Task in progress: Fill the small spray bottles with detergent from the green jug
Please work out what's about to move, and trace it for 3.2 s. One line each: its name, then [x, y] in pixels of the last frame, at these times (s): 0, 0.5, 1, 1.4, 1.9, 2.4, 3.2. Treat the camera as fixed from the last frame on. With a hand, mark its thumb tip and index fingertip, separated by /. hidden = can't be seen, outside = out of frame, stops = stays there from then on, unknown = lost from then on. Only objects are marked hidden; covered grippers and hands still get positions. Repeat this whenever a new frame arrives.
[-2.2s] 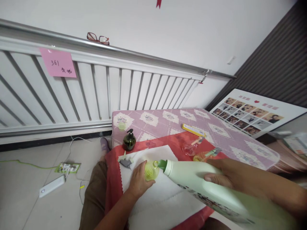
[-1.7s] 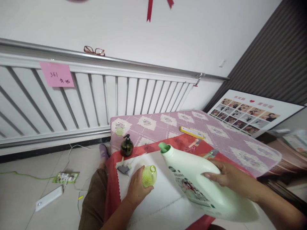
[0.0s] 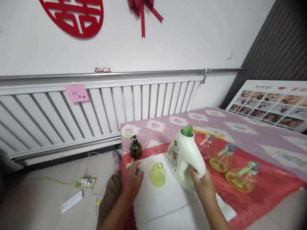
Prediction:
grey and green spray head: [136, 170] [135, 171] [133, 172] [135, 177] [152, 206] [166, 217] [180, 141]
left hand: [140, 172]/[140, 163] [127, 175]/[136, 164] [128, 178]/[135, 169] [136, 187]/[138, 176] [148, 223]/[151, 209] outside/[163, 217] [161, 184]/[153, 163]
right hand: [191, 168]/[194, 168] [192, 168]/[194, 167] [192, 167]/[195, 168] [191, 167]/[194, 167] [174, 203]/[166, 188] [176, 212]/[163, 198] [173, 147]/[177, 150]

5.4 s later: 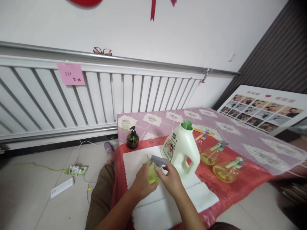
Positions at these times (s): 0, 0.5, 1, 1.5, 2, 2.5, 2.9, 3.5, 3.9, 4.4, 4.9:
left hand: [156, 183]/[153, 162] [151, 175]/[151, 163] [159, 172]/[159, 165] [158, 170]/[160, 162] [159, 170]/[157, 163] [158, 169]/[158, 163] [158, 169]/[159, 167] [157, 170]/[161, 163] [160, 171]/[159, 166] [159, 171]/[156, 159] [160, 170]/[159, 163]
right hand: [156, 167]/[156, 161] [155, 166]/[160, 167] [154, 167]/[160, 166] [160, 170]/[158, 158] [159, 171]/[159, 166] [159, 170]/[158, 164] [160, 170]/[156, 165] [159, 171]/[159, 162] stops

